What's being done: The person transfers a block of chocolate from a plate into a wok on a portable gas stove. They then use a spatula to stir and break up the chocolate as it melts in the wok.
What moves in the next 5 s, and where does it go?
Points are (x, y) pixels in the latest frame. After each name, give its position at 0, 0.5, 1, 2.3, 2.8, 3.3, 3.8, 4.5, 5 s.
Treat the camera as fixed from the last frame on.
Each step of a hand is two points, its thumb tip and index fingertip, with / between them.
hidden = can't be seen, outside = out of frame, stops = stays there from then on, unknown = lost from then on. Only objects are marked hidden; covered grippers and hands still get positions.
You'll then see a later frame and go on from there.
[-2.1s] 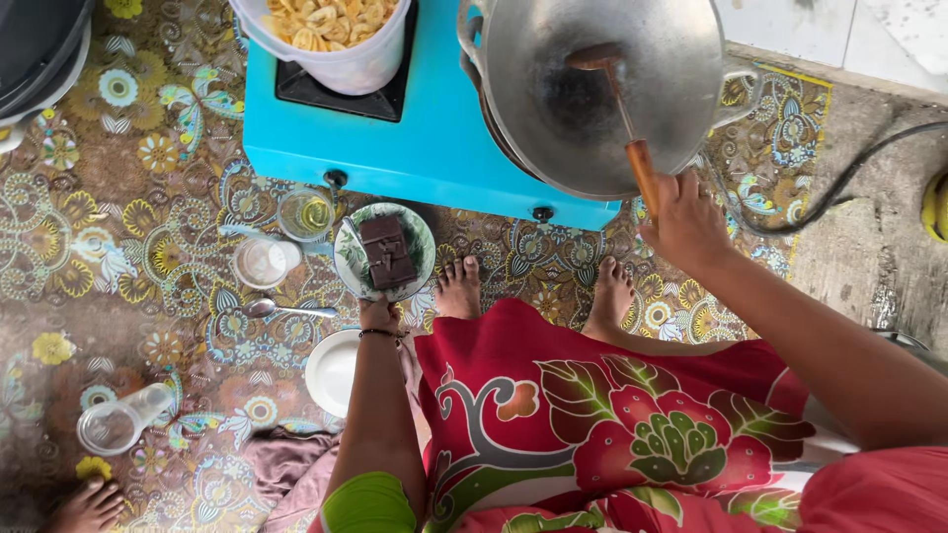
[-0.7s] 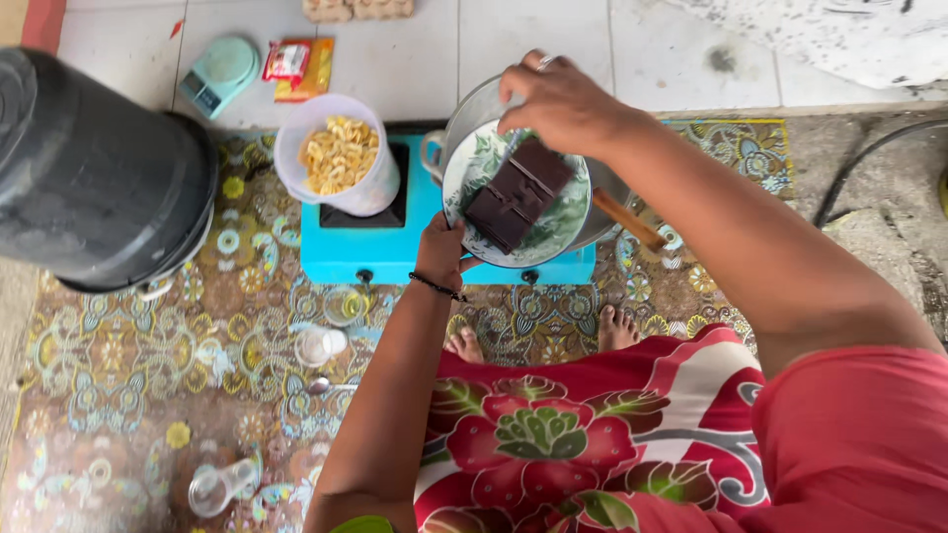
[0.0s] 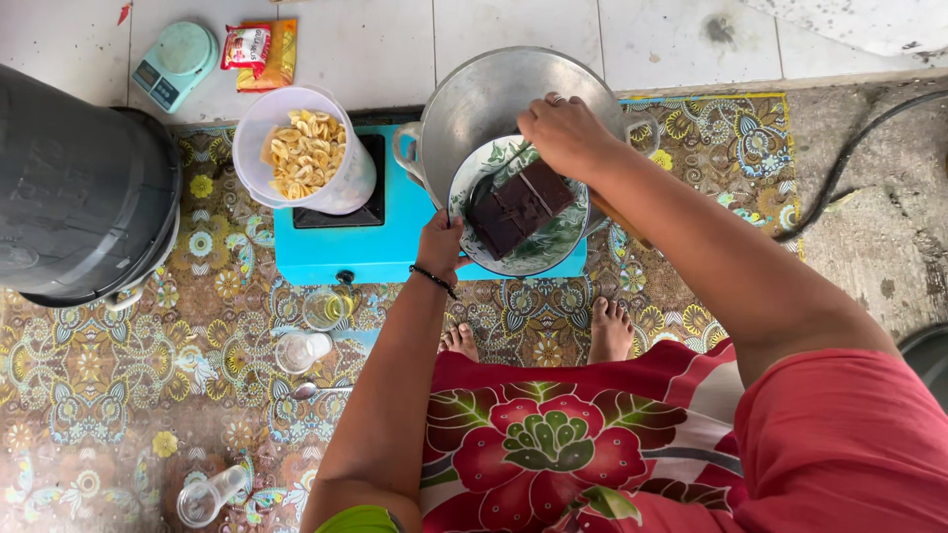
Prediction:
green patterned plate: (518, 206) (458, 171) (431, 163) (464, 172) (506, 191) (506, 194) (472, 197) (475, 174) (493, 161)
dark chocolate block: (520, 206) (461, 173) (433, 163) (468, 174) (507, 193) (507, 195) (475, 197) (501, 191) (515, 175)
wooden-handled metal spatula: (607, 209) (607, 209) (607, 209) (583, 177) stops
metal spoon: (508, 161) (452, 113) (406, 110) (449, 127) (485, 148) (523, 170) (563, 194) (541, 198) (549, 206)
left hand: (460, 218)/(467, 212) (403, 210)/(408, 205) (385, 216)/(389, 208) (414, 215)/(419, 208) (450, 211)/(456, 204) (451, 212)/(458, 207) (427, 220)/(425, 216) (449, 201)/(440, 194) (462, 193)/(461, 164)
right hand: (554, 133)/(535, 132) (555, 97)/(545, 103) (498, 204)/(517, 192) (619, 222)/(624, 199) (522, 131)/(505, 137) (546, 123)/(529, 114) (602, 189)/(598, 191) (561, 203)/(558, 204) (561, 213)/(572, 210)

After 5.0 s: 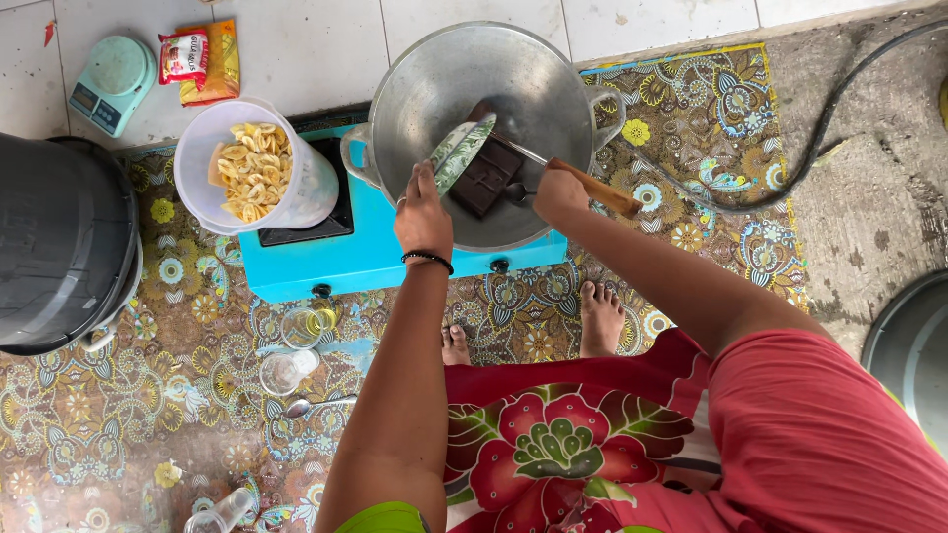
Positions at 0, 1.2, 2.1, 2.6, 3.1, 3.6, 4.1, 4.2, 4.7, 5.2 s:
green patterned plate: (456, 155) (473, 149) (408, 220) (395, 350) (389, 360) (396, 357) (389, 353) stops
wooden-handled metal spatula: (550, 163) (550, 163) (541, 165) (545, 157) (546, 205) (535, 186) (536, 188) (531, 192) (534, 211) (547, 206)
metal spoon: (524, 194) (521, 153) (428, 236) (417, 354) (409, 359) (409, 345) (386, 348) stops
left hand: (428, 193)/(422, 162) (415, 177)/(418, 155) (372, 271)/(372, 263) (386, 394)/(385, 390) (388, 396)/(392, 398) (431, 384)/(414, 391) (427, 366)/(454, 359) (440, 379)/(455, 378) (440, 343)/(426, 316) (436, 494)/(444, 499)
right hand: (537, 200)/(548, 195) (539, 168)/(540, 146) (575, 194)/(595, 166) (605, 202)/(604, 175) (607, 254)/(597, 203) (589, 238)/(587, 189) (591, 230)/(582, 192) (587, 228)/(577, 196) (596, 262)/(563, 210) (611, 248)/(589, 202)

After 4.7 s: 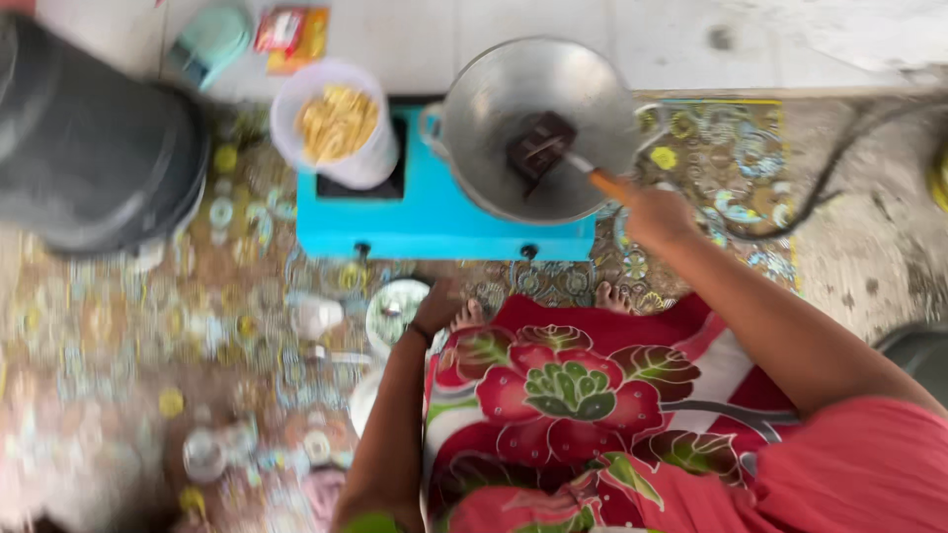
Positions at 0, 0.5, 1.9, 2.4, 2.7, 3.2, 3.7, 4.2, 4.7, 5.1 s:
wooden-handled metal spatula: (587, 169) (590, 180) (579, 167) (594, 159) (603, 158) (600, 158) (597, 155) (598, 141) (594, 163) (587, 146)
mauve cloth: (324, 496) (324, 496) (348, 466) (425, 215) (434, 161) (439, 177) (420, 188) (451, 197) (452, 230) (466, 210)
left hand: (464, 304)/(454, 279) (432, 453)/(437, 461) (336, 480)/(327, 454) (403, 196)/(397, 191) (421, 132)/(411, 126) (429, 159)/(413, 155) (411, 156)/(368, 145) (407, 151)/(383, 158) (445, 175)/(396, 174) (460, 193)/(432, 177)
right hand: (632, 220)/(608, 176) (640, 222)/(626, 182) (628, 206)/(611, 173) (641, 202)/(632, 167) (650, 199)/(639, 170) (645, 194)/(633, 166) (647, 189)/(631, 161) (641, 189)/(632, 155) (643, 200)/(628, 168) (630, 187)/(616, 154)

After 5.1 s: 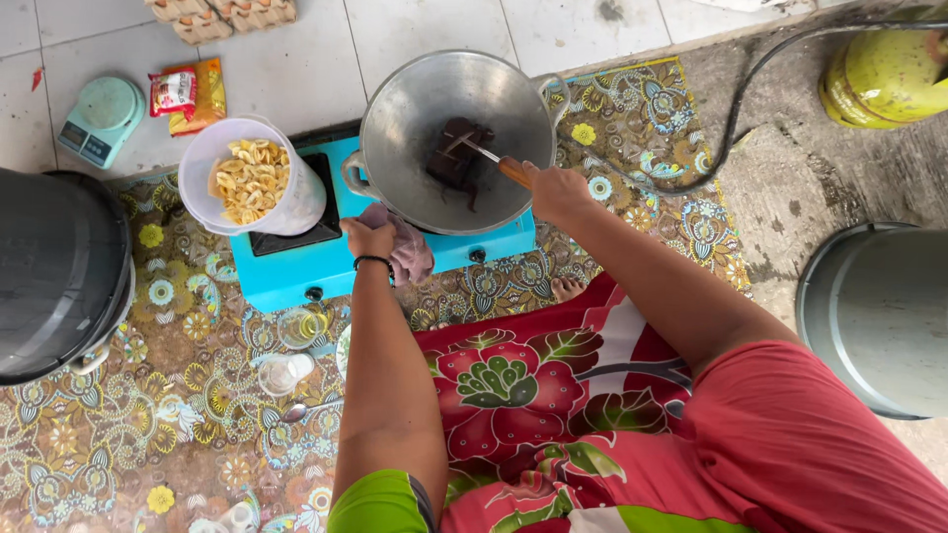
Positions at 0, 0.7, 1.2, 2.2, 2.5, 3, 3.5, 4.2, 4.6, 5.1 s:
left hand: (392, 230)/(360, 222) (398, 233)/(371, 230) (410, 231)/(383, 226) (405, 232)/(380, 227) (405, 233)/(383, 226) (405, 234)/(385, 227) (386, 236)/(359, 236) (408, 248)/(364, 241) (407, 256)/(380, 247) (401, 257)/(375, 243)

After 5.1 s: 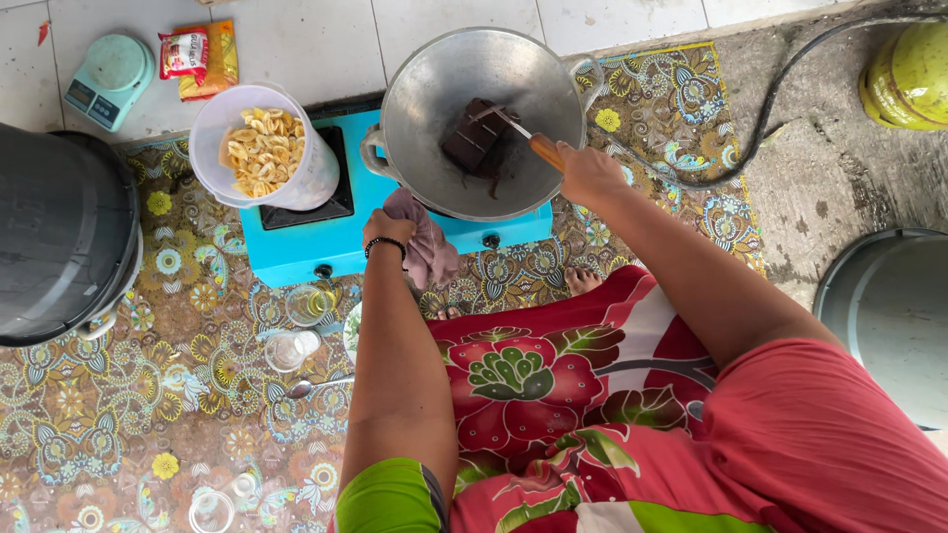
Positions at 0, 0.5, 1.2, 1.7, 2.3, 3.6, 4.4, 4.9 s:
wooden-handled metal spatula: (529, 136) (539, 171) (524, 149) stops
mauve cloth: (424, 240) (424, 237) (419, 232) (414, 232) (397, 242) (387, 199) stops
left hand: (415, 236)/(389, 220) (419, 237)/(395, 220) (409, 232)/(385, 218) (399, 229)/(379, 219) (377, 229)/(332, 227) (361, 155)/(338, 175) (370, 146)/(344, 165) (382, 161)/(348, 168)
right hand: (569, 175)/(560, 143) (591, 195)/(574, 169) (577, 185)/(561, 150) (577, 183)/(561, 150) (576, 186)/(562, 149) (576, 193)/(560, 163) stops

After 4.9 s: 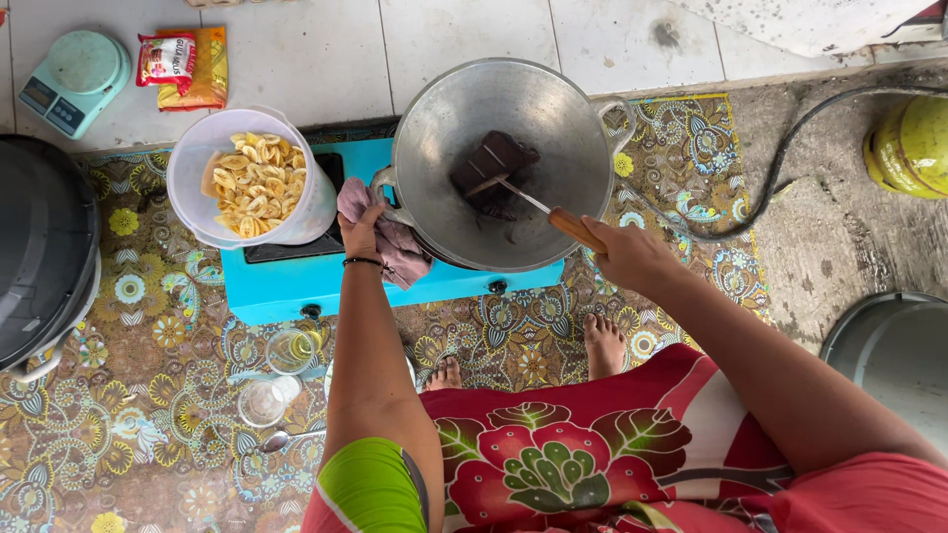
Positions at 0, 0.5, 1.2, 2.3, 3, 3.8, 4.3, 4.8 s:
mauve cloth: (390, 237) (389, 234) (381, 240) (471, 351) (547, 377) (507, 358) (503, 361) (491, 363)
left hand: (388, 198)/(347, 201) (389, 200)/(347, 198) (363, 212)/(333, 212) (562, 350)/(553, 303) (631, 406)/(614, 377) (587, 373)/(589, 335) (584, 373)/(589, 338) (570, 372)/(571, 337)
right hand: (603, 253)/(585, 220) (612, 242)/(597, 209) (600, 244)/(585, 203) (585, 271)/(585, 223) (592, 274)/(583, 236) (578, 264)/(570, 222) (586, 259)/(576, 221) (599, 259)/(591, 222)

